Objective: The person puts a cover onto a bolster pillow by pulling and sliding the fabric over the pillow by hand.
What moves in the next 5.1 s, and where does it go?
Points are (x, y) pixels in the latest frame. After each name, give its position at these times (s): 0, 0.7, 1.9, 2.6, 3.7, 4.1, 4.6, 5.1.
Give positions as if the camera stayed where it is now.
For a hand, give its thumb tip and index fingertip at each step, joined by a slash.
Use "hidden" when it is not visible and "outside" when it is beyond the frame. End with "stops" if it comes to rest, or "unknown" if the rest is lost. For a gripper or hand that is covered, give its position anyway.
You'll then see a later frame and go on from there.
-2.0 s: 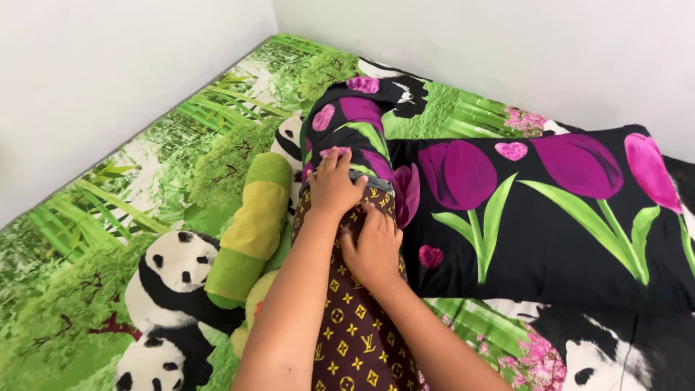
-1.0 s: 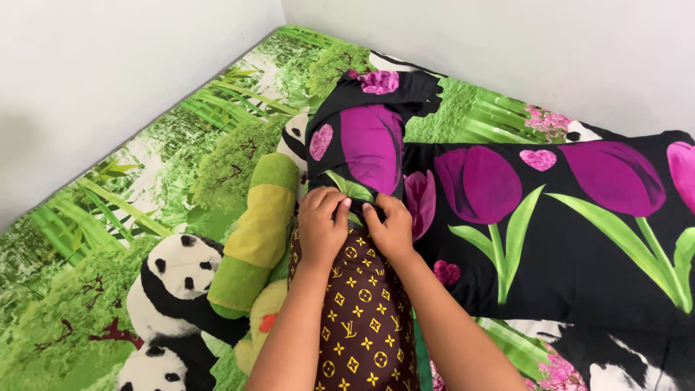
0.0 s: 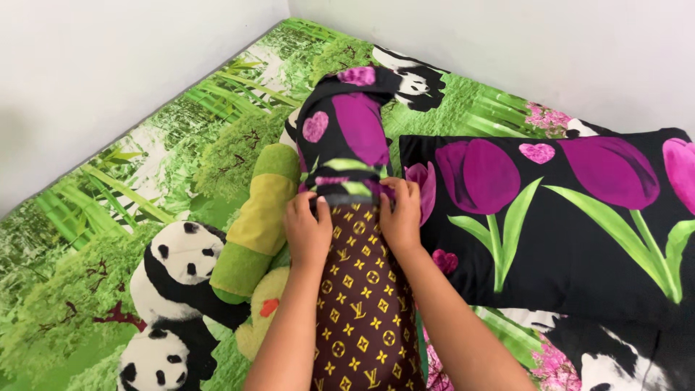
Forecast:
brown monogram bolster pillow: (358, 272) (362, 296) (384, 339) (385, 309) (390, 334) (396, 348) (406, 300) (440, 298)
black tulip-print bolster cover: (344, 136) (369, 151) (393, 170) (391, 169) (382, 163) (392, 168) (429, 171) (440, 151)
left hand: (322, 201)/(312, 194) (351, 227)/(342, 222) (388, 280)/(379, 247) (386, 252)/(378, 249) (389, 251)/(382, 251) (395, 263)/(386, 258) (354, 226)/(340, 216) (437, 266)/(414, 227)
right hand: (385, 198)/(387, 188) (375, 235)/(381, 234) (405, 260)/(414, 245) (406, 258)/(415, 237) (406, 262)/(406, 240) (414, 273)/(413, 259) (457, 247)/(463, 226) (486, 224)/(471, 199)

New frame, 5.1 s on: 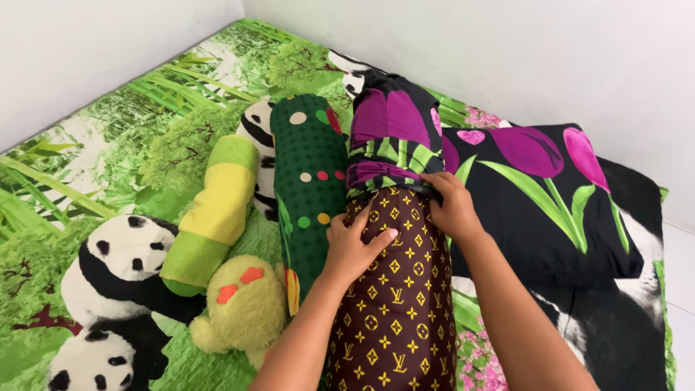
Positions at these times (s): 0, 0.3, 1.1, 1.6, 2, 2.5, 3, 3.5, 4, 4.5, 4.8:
brown monogram bolster pillow: (396, 266) (412, 280) (395, 290) (392, 271) (384, 270) (393, 275) (387, 272) (412, 288) (408, 281) (407, 254) (393, 255)
black tulip-print bolster cover: (395, 135) (403, 139) (412, 146) (410, 110) (393, 100) (386, 144) (376, 140) (381, 150) (383, 149) (391, 116) (380, 131)
left hand: (394, 236)/(373, 204) (414, 250)/(398, 217) (369, 214)/(363, 209) (377, 193)/(371, 174) (378, 151)/(381, 144) (396, 188)/(392, 181) (369, 176)/(371, 173) (408, 211)/(407, 209) (373, 224)/(355, 203) (372, 195)/(350, 180) (378, 175)/(348, 162)
right hand: (434, 200)/(422, 176) (425, 190)/(413, 175) (417, 225)/(421, 220) (428, 187)/(431, 191) (433, 172)/(444, 166) (424, 205)/(405, 176) (418, 218)/(401, 196) (402, 189)/(414, 159) (411, 241)/(430, 191) (417, 208)/(449, 156) (432, 187)/(434, 178)

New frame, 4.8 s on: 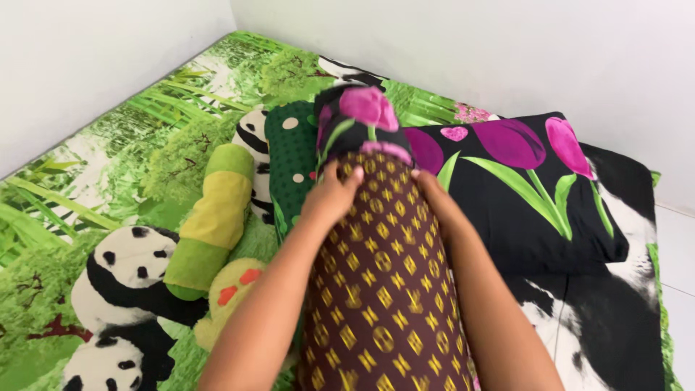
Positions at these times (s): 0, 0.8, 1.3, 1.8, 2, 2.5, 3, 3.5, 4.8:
brown monogram bolster pillow: (382, 244) (377, 280) (381, 301) (379, 313) (380, 321) (377, 319) (379, 335) (381, 363) outside
black tulip-print bolster cover: (362, 125) (350, 151) (359, 161) (364, 163) (365, 167) (353, 167) (367, 177) (370, 191) (328, 235)
left hand: (362, 168)/(333, 158) (363, 201)/(350, 186) (371, 240)/(369, 216) (373, 246)/(373, 228) (367, 244)/(361, 231) (372, 246)/(361, 244) (345, 250)/(343, 235) (376, 298)/(370, 285) (368, 276)/(366, 269)
right hand: (415, 176)/(420, 168) (387, 218)/(392, 206) (387, 235)/(387, 212) (386, 244)/(394, 230) (387, 241)/(390, 229) (393, 238)/(401, 229) (390, 276)/(384, 251) (401, 285)/(398, 275) outside

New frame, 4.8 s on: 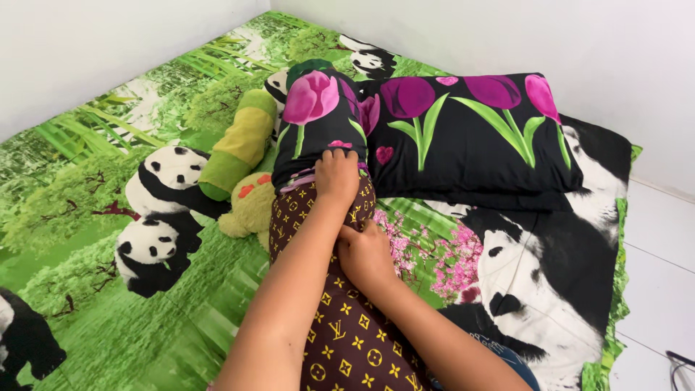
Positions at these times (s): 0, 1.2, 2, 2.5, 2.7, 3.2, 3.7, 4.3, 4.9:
brown monogram bolster pillow: (339, 285) (294, 205) (275, 211) (284, 217) (284, 212) (316, 207) (319, 175) (318, 191) (334, 197)
black tulip-print bolster cover: (320, 128) (292, 102) (267, 100) (270, 104) (270, 100) (310, 52) (270, 84) (265, 97) (284, 89)
left hand: (349, 165)/(348, 162) (286, 159)/(277, 139) (252, 167)/(249, 148) (262, 168)/(264, 152) (256, 162)/(256, 148) (270, 157)/(266, 146) (268, 150)/(269, 128) (291, 141)/(286, 140) (314, 141)/(311, 144)
right hand: (343, 240)/(335, 231) (305, 157)/(307, 147) (283, 164)/(282, 151) (289, 166)/(289, 151) (291, 160)/(291, 146) (276, 114)/(273, 108) (316, 102)/(315, 87) (305, 134)/(294, 123) (333, 144)/(329, 135)

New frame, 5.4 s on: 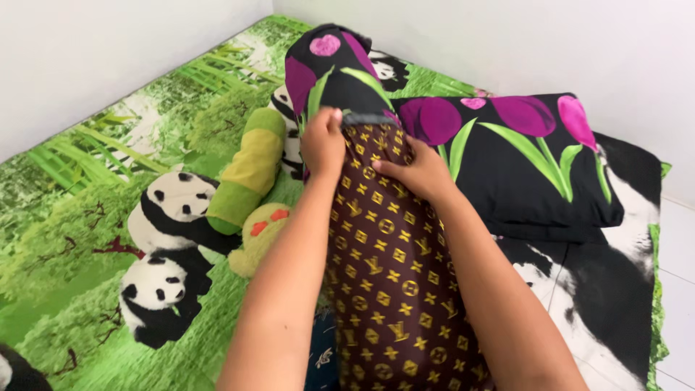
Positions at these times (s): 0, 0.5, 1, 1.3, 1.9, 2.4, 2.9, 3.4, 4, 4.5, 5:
brown monogram bolster pillow: (389, 234) (355, 250) (362, 278) (360, 293) (357, 236) (402, 159) (498, 156) (500, 179) (465, 176) (453, 169) (441, 177)
black tulip-print bolster cover: (337, 78) (345, 122) (346, 143) (340, 152) (356, 82) (447, 33) (515, 37) (503, 82) (487, 76) (451, 76) (451, 71)
left hand: (338, 110)/(335, 115) (343, 146)/(338, 152) (370, 210)/(359, 204) (371, 239)/(358, 235) (361, 190)/(353, 176) (404, 126)/(413, 107) (488, 116)/(496, 97) (486, 130)/(484, 117) (461, 115)/(455, 110) (411, 132)/(407, 132) (437, 104)/(435, 99)
right hand: (376, 166)/(406, 139) (369, 175)/(383, 175) (384, 211)/(370, 186) (382, 230)/(376, 208) (391, 188)/(375, 147) (449, 133)/(440, 97) (526, 118)/(525, 97) (521, 131)/(519, 118) (504, 129)/(502, 147) (447, 106)/(473, 89) (438, 131)/(448, 119)

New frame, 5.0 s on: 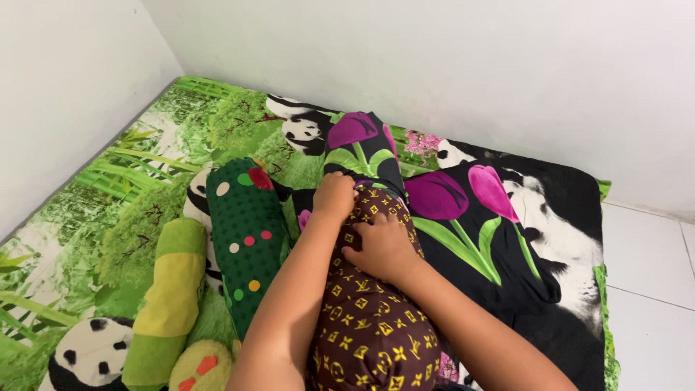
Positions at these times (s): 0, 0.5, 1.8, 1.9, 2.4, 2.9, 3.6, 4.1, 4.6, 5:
brown monogram bolster pillow: (367, 291) (367, 276) (353, 296) (356, 294) (358, 273) (351, 270) (379, 275) (386, 281) (388, 282) (387, 288)
black tulip-print bolster cover: (363, 154) (359, 155) (357, 171) (354, 170) (340, 161) (339, 159) (387, 158) (386, 164) stops
left hand: (354, 193)/(352, 186) (354, 197)/(352, 193) (341, 233)/(337, 218) (334, 227)/(333, 213) (311, 199)/(303, 196) (294, 200)/(287, 200) (355, 206)/(357, 192) (380, 212)/(369, 202) (380, 208)/(380, 206) (394, 218)/(382, 211)
right hand: (347, 253)/(360, 229) (383, 208)/(380, 206) (368, 228)/(371, 213) (368, 227)/(375, 211) (387, 212)/(386, 206) (382, 201)/(377, 205) (395, 202)/(402, 191) (405, 215)/(422, 198) (424, 223)/(426, 212) (411, 228)/(414, 208)

